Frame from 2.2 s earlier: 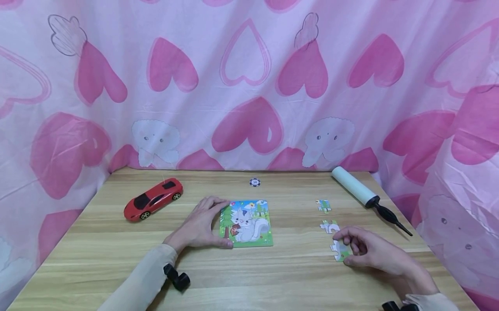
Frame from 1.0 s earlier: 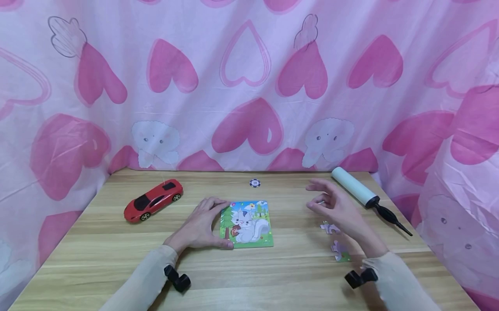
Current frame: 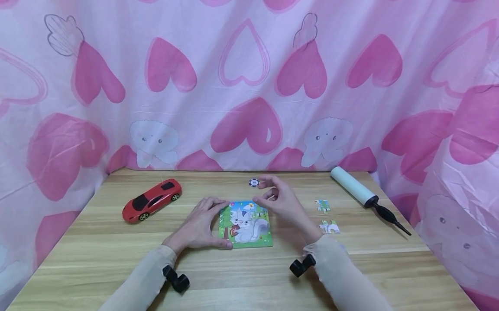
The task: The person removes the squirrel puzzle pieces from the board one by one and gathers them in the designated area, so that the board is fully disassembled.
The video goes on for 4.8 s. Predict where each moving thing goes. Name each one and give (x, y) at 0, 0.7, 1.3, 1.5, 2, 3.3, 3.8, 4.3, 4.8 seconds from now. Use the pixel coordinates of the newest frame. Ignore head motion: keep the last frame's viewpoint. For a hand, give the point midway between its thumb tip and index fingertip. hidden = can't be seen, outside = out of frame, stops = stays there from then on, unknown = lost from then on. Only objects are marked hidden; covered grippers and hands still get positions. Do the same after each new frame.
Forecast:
blue sky puzzle piece with squirrel ears: (245, 207) (245, 207) (245, 207) (246, 207) (245, 207) (246, 205) (264, 192) (290, 187) (298, 193)
right hand: (256, 190) (248, 208) (245, 213) (244, 213) (245, 212) (248, 206) (267, 193) (294, 188) (302, 194)

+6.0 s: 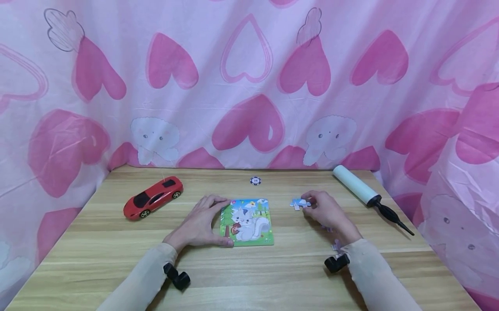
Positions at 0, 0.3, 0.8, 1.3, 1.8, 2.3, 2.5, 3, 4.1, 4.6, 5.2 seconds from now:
right hand: (304, 204) (304, 204) (304, 204) (299, 187) (283, 178) (268, 184) (261, 191) (249, 210) (246, 221) stops

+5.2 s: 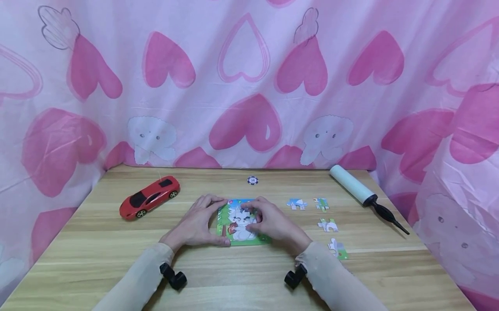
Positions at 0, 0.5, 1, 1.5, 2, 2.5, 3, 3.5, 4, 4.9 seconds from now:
white squirrel face puzzle piece: (244, 219) (244, 217) (245, 213) (257, 201) (284, 192) (301, 201) (302, 220) (303, 223) stops
right hand: (243, 218) (245, 217) (247, 212) (259, 201) (286, 191) (303, 201) (304, 219) (305, 222) (305, 223) (302, 212)

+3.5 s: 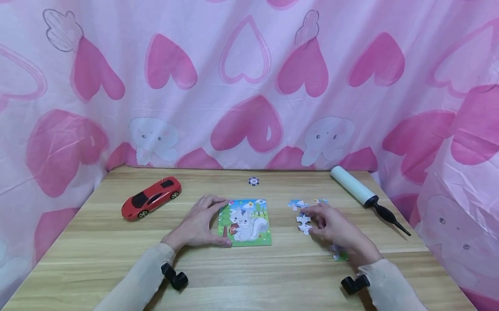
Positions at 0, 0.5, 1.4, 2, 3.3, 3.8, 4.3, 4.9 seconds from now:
right hand: (306, 222) (306, 224) (303, 213) (280, 202) (244, 234) stops

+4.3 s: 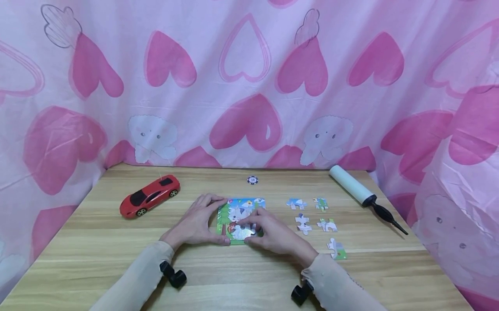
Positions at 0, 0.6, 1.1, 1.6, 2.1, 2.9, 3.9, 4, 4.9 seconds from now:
white squirrel body puzzle piece: (243, 232) (244, 229) (248, 224) (260, 213) (282, 204) (307, 220) (311, 241) (311, 243) (312, 249)
right hand: (241, 234) (242, 231) (246, 226) (259, 214) (281, 206) (309, 220) (311, 242) (311, 245) (310, 251)

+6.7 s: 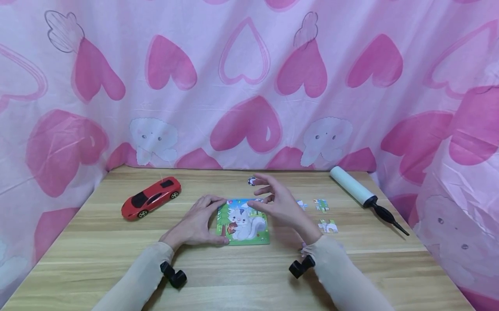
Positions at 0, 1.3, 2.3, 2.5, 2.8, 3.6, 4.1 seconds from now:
green and blue corner puzzle piece: (227, 206) (228, 207) (228, 208) (228, 208) (228, 208) (237, 201) (262, 183)
right hand: (251, 189) (231, 212) (228, 211) (229, 211) (230, 213) (235, 201) (263, 183)

